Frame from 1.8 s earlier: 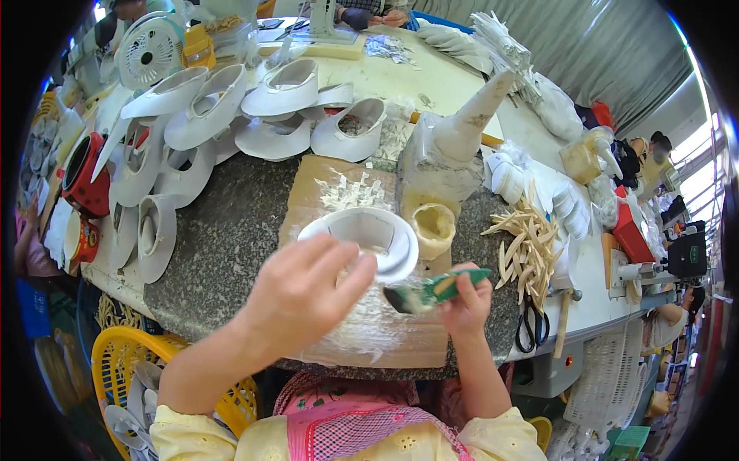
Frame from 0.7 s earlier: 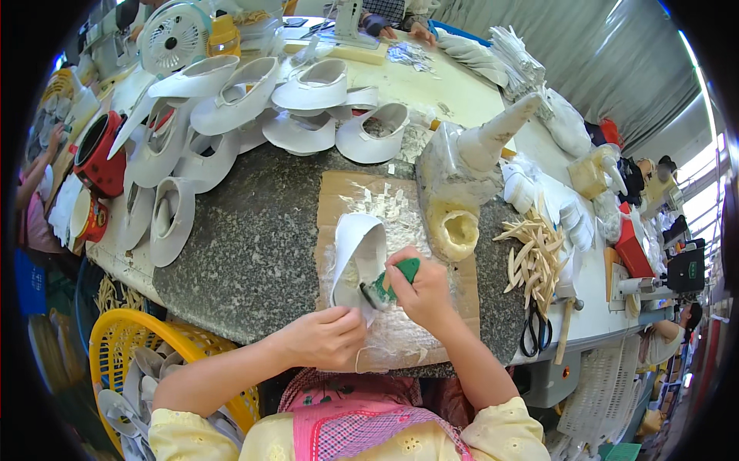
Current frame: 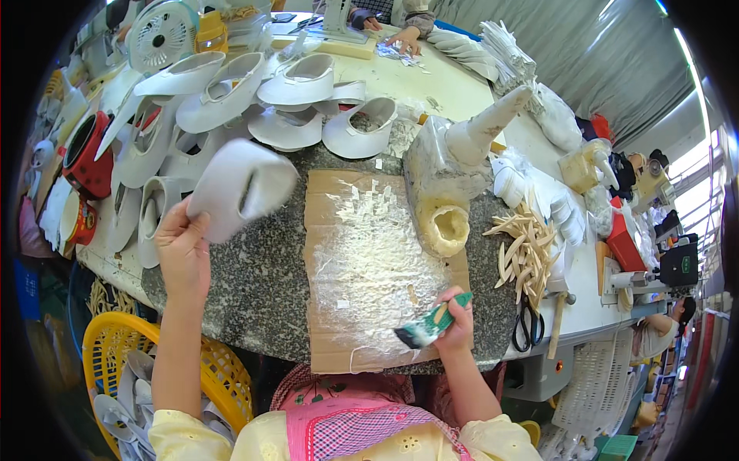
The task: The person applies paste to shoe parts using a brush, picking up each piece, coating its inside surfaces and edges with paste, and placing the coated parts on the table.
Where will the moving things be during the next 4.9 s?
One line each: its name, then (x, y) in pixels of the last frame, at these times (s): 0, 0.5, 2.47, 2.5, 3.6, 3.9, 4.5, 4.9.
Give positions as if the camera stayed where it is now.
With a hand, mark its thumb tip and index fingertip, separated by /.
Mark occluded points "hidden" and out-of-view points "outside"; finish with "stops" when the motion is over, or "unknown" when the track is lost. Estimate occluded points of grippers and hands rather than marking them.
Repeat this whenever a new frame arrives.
green paste brush: (433, 323) (386, 259) (410, 325) (407, 325) (445, 284) (453, 271) (444, 287) (421, 298)
white shoe upper: (242, 188) (360, 265) (412, 37) (416, 30) (400, 126) stops
white shoe upper: hidden hidden hidden hidden hidden (112, 441) (111, 422) (122, 408)
left hand: (218, 225)/(217, 208) (337, 320)/(353, 311) (352, 46)/(351, 35) (349, 34)/(344, 24) (379, 335)/(388, 292) (304, 347)/(320, 312) (119, 416)/(108, 422) (124, 423)/(118, 430)
right hand: (455, 296)/(448, 294) (395, 259)/(396, 247) (427, 313)/(418, 308) (423, 313)/(415, 308) (471, 278)/(464, 268) (477, 270)/(469, 257) (474, 278)/(458, 282) (446, 285)/(437, 289)

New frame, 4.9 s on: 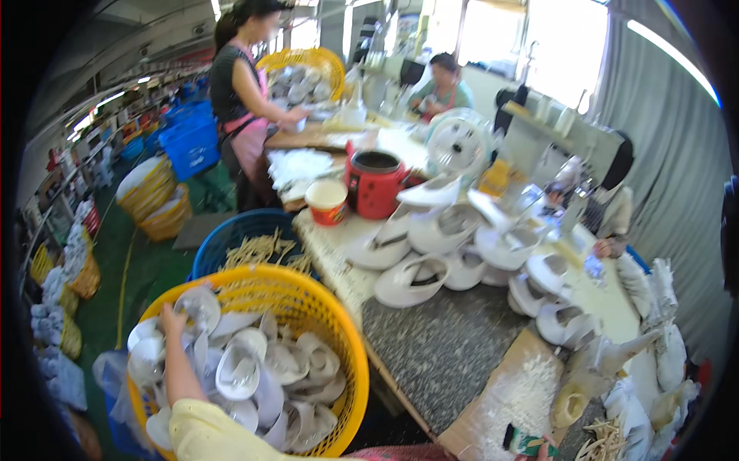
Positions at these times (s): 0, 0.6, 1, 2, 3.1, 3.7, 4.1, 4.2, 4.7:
green paste brush: (525, 443) (509, 435) (518, 451) (581, 413) (528, 403) (585, 424) (557, 411) (551, 401) (516, 413)
white shoe upper: (197, 312) (244, 348) (497, 379) (517, 392) (513, 393) (541, 354) (538, 379) (543, 375) (537, 355)
left hand: (179, 314)/(166, 308) (235, 331)/(229, 321) (450, 354)/(442, 314) (458, 423)/(479, 404) (472, 423)/(473, 413) (494, 388)/(497, 374) (509, 369)/(509, 387) (504, 362)/(511, 382) (485, 347)/(504, 362)
right hand: (546, 441)/(540, 441) (527, 434)/(522, 432) (542, 451)/(541, 444) (581, 425)/(585, 416) (532, 407)/(533, 400) (599, 425)/(603, 418) (570, 414)/(574, 406) (552, 411)/(555, 403) (525, 409)/(525, 402)

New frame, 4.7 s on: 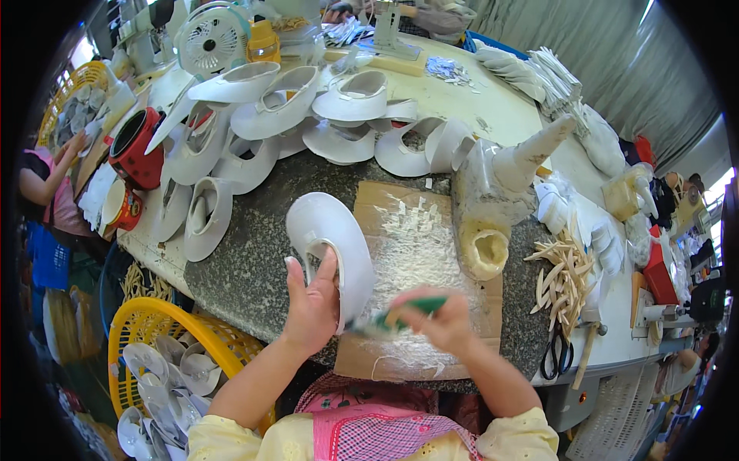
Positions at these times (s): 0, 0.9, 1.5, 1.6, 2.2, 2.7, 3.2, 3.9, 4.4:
green paste brush: (395, 316) (521, 277) (432, 334) (454, 269) (455, 308) (477, 349) (459, 290) (421, 328) (446, 306)
white shoe upper: (331, 256) (345, 253) (376, 304) (378, 307) (388, 329) (390, 326) (379, 300) (389, 282) (369, 286)
left hand: (288, 259)/(352, 245) (366, 314)/(381, 287) (302, 257)/(381, 264) (305, 259)/(382, 268) (314, 295)/(391, 301) (316, 319)/(388, 314) (294, 295)/(371, 271) (410, 290)/(390, 266) (325, 306)/(320, 295)
right hand: (406, 304)/(401, 295) (543, 276)/(544, 268) (443, 320)/(444, 313) (457, 290)/(463, 279) (463, 324)/(467, 312) (486, 351)/(488, 343) (459, 315)/(466, 302) (424, 340)/(421, 335) (442, 320)/(429, 318)

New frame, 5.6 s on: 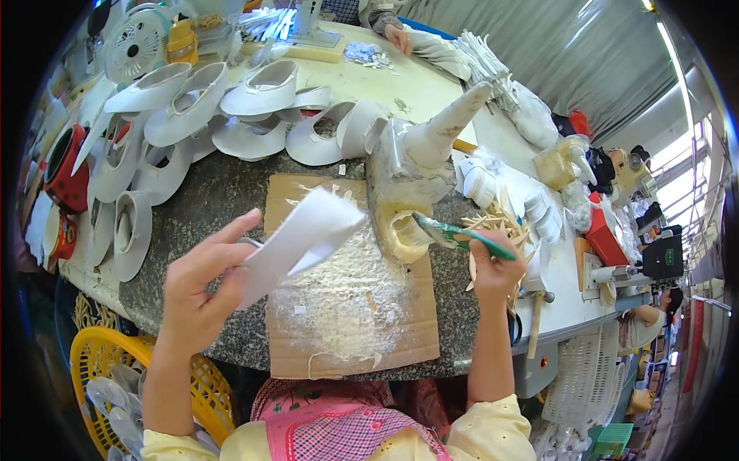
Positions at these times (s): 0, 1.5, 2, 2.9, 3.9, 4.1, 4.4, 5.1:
green paste brush: (460, 237) (341, 245) (354, 282) (296, 311) (401, 328) (394, 323) (393, 318) (398, 307)
white shoe upper: (303, 242) (314, 273) (313, 272) (299, 283) (295, 264) (210, 169) (94, 47) (88, 146)
left hand: (242, 271)/(256, 250) (347, 346)/(346, 327) (335, 350)/(338, 329) (304, 359)/(305, 342) (279, 299)/(284, 292) (174, 143)/(176, 139) unknown
right hand: (462, 239)/(462, 234) (347, 243)/(347, 234) (360, 263)/(359, 257) (320, 315)/(303, 316) (419, 313)/(409, 310) (415, 307)/(406, 308) (417, 304)/(406, 304) (425, 292)/(414, 294)

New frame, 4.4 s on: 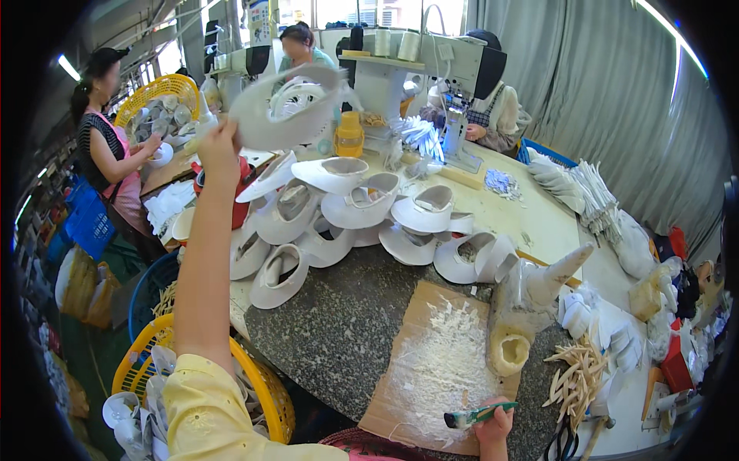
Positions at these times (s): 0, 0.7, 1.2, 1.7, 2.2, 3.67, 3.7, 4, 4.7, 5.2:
green paste brush: (477, 415) (484, 407) (492, 409) (494, 403) (494, 401) (535, 390) (535, 388) (523, 388) (530, 382) (522, 372)
white shoe upper: (286, 107) (268, 192) stops
white shoe upper: hidden hidden hidden hidden hidden (173, 367) (173, 367) (175, 371) (381, 330) (415, 363)
left hand: (237, 130)/(240, 127) (320, 257)/(300, 238) (398, 336)/(410, 284) (432, 308)/(453, 299) (412, 355)/(440, 309) (165, 367)/(141, 353) (159, 377)/(135, 366) (188, 378)/(174, 377) (364, 362)/(361, 348) (378, 384)/(394, 376)
right hand: (501, 408)/(491, 407) (510, 400)/(500, 400) (510, 401)/(504, 401) (517, 397)/(510, 395) (516, 395)/(508, 394) (542, 386)/(534, 390) (544, 386)/(535, 391) (542, 382)/(531, 387) (538, 385)/(542, 376) (548, 373)/(550, 366)

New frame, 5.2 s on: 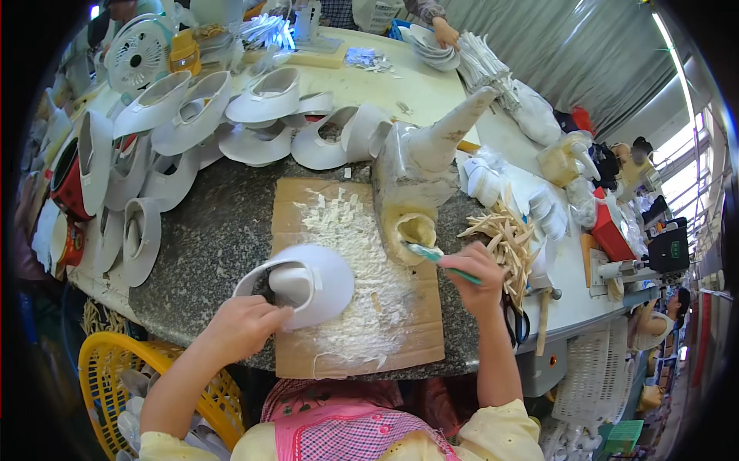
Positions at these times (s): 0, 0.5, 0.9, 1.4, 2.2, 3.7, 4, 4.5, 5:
green paste brush: (439, 259) (352, 256) (356, 285) (453, 241) (343, 320) (431, 293) (364, 271) (381, 313) (334, 345)
white shoe upper: (297, 286) (308, 281) (304, 281) (275, 225) (280, 261) (280, 253) (307, 290) (313, 288) (300, 285)
left hand: (274, 322)/(286, 307) (286, 317)/(291, 302) (291, 328)/(292, 313) (281, 289)/(276, 276) (230, 251)/(280, 253) (274, 297)/(271, 283) (262, 256)/(307, 260) (327, 280)/(337, 264) (245, 295)/(247, 288)
right hand: (473, 255)/(473, 247) (362, 263)/(359, 252) (360, 282)/(355, 272) (463, 243)/(464, 235) (351, 306)/(346, 295) (451, 289)/(450, 278) (380, 288)/(380, 277) (388, 325)/(387, 314) (346, 358)/(335, 353)

